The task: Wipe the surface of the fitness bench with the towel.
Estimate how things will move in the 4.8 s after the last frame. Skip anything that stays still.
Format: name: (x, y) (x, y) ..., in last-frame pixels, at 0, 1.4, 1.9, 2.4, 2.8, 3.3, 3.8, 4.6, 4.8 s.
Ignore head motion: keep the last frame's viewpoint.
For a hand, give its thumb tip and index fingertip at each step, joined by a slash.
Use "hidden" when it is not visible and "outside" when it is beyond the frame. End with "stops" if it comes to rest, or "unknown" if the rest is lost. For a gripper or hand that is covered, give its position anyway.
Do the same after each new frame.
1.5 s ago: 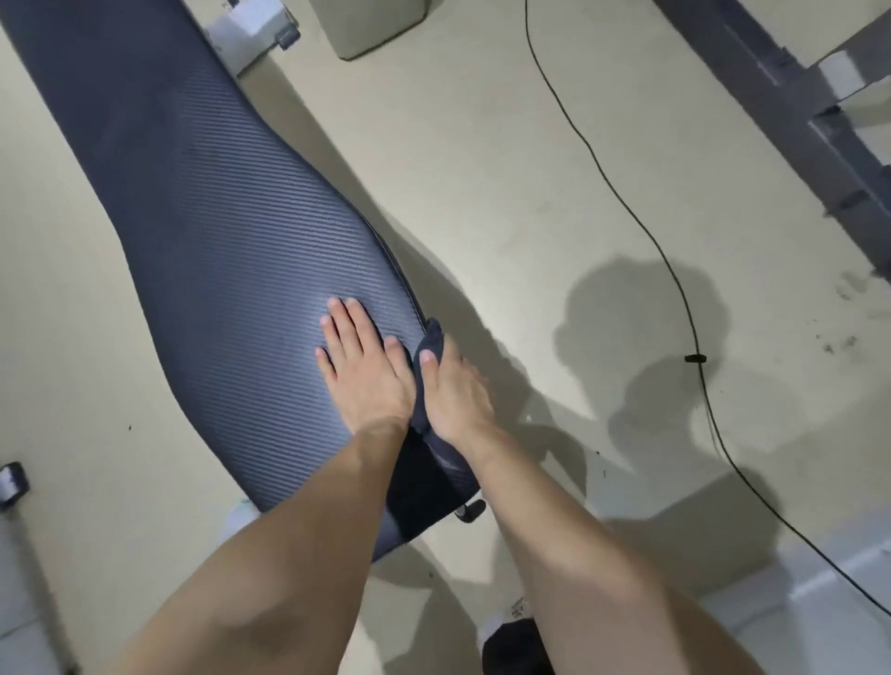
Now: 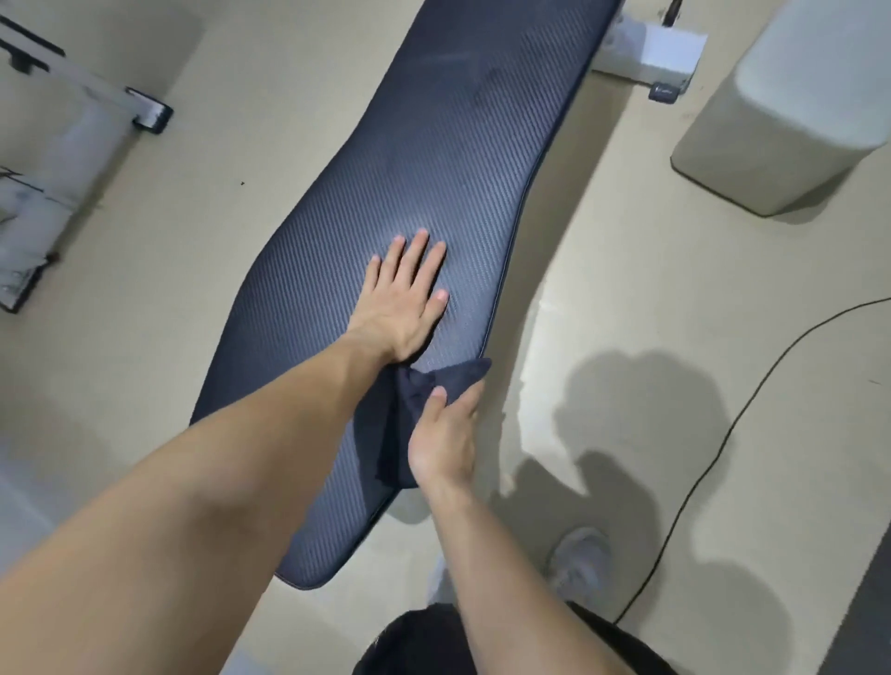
dark gray towel: (422, 411) hidden (467, 359) (499, 213) (534, 128) outside outside outside (528, 61)
left hand: (439, 289)/(435, 245) (433, 299)/(436, 252) (467, 257)/(458, 235) (502, 136)/(520, 91) (507, 121)/(516, 103) outside outside outside outside

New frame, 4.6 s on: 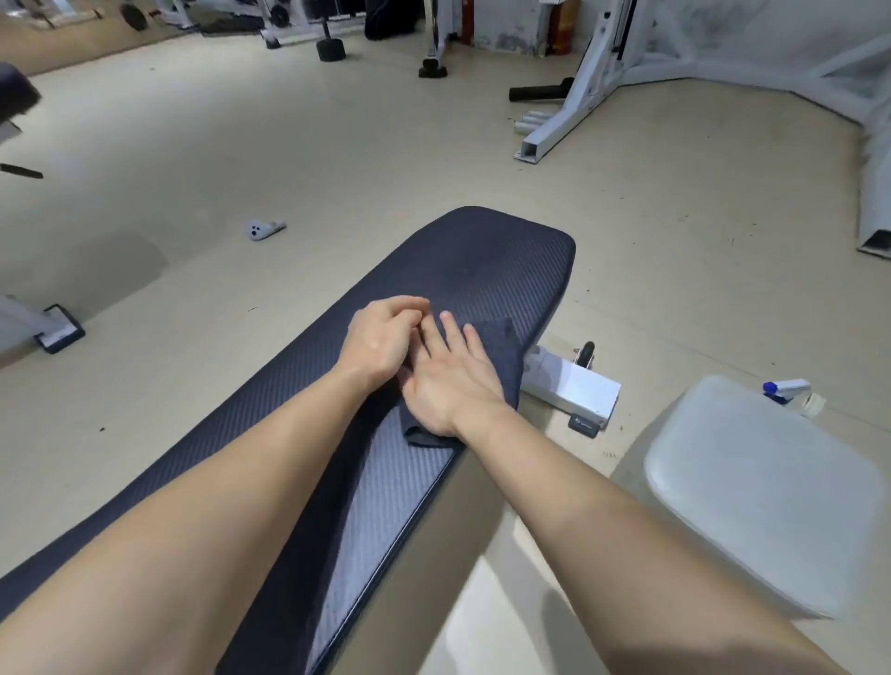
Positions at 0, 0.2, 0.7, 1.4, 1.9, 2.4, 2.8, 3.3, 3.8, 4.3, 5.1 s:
dark gray towel: (471, 379) (373, 450) (459, 341) (357, 526) (344, 406) outside outside outside (359, 455) (479, 290) (530, 314)
left hand: (412, 314)/(432, 307) (288, 357)/(295, 342) (279, 367)/(275, 356) (265, 360)/(261, 381) (178, 392)/(187, 415) outside outside outside (200, 450)/(191, 424) (380, 312)/(370, 310) (393, 302)/(374, 291)
right hand: (403, 360)/(415, 318) (277, 457)/(282, 411) (417, 312)/(421, 304) (281, 568)/(257, 498) (266, 402)/(276, 358) outside outside outside (289, 465)/(284, 409) (434, 270)/(436, 243) (493, 278)/(511, 252)

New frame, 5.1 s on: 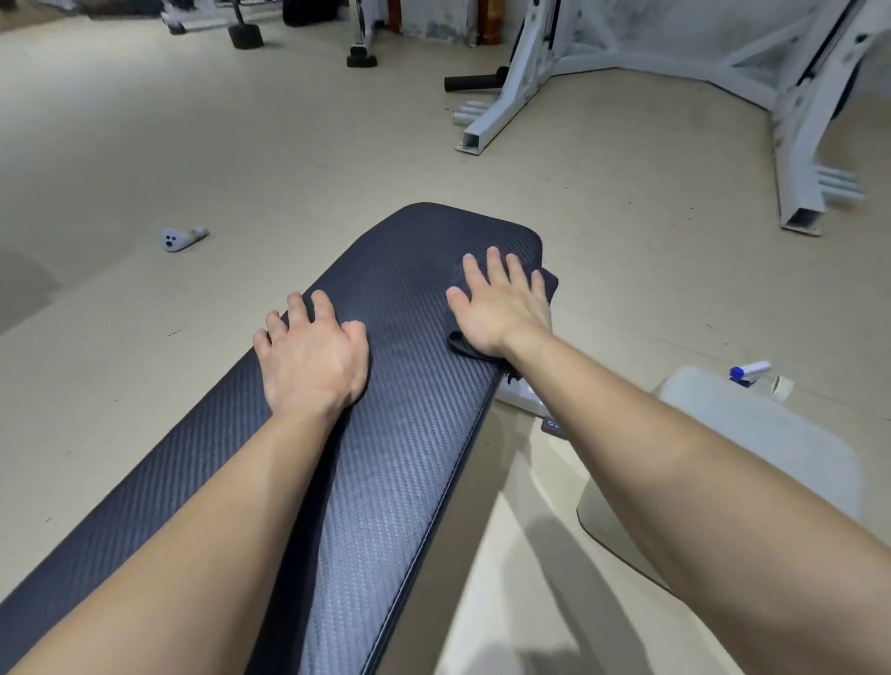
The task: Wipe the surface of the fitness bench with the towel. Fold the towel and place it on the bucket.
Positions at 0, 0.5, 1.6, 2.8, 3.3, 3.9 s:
dark gray towel: (501, 323) (421, 457) (392, 553) (729, 504) (765, 471) (754, 463)
left hand: (342, 324)/(316, 310) (334, 346)/(334, 313) (294, 438)/(327, 524) (700, 490)/(683, 493) (726, 435)/(691, 395) (711, 483)/(719, 450)
right hand: (458, 285)/(473, 253) (350, 449)/(359, 384) (421, 407)/(300, 464) (779, 503)/(755, 461) (816, 492)/(797, 467) (780, 507)/(771, 470)

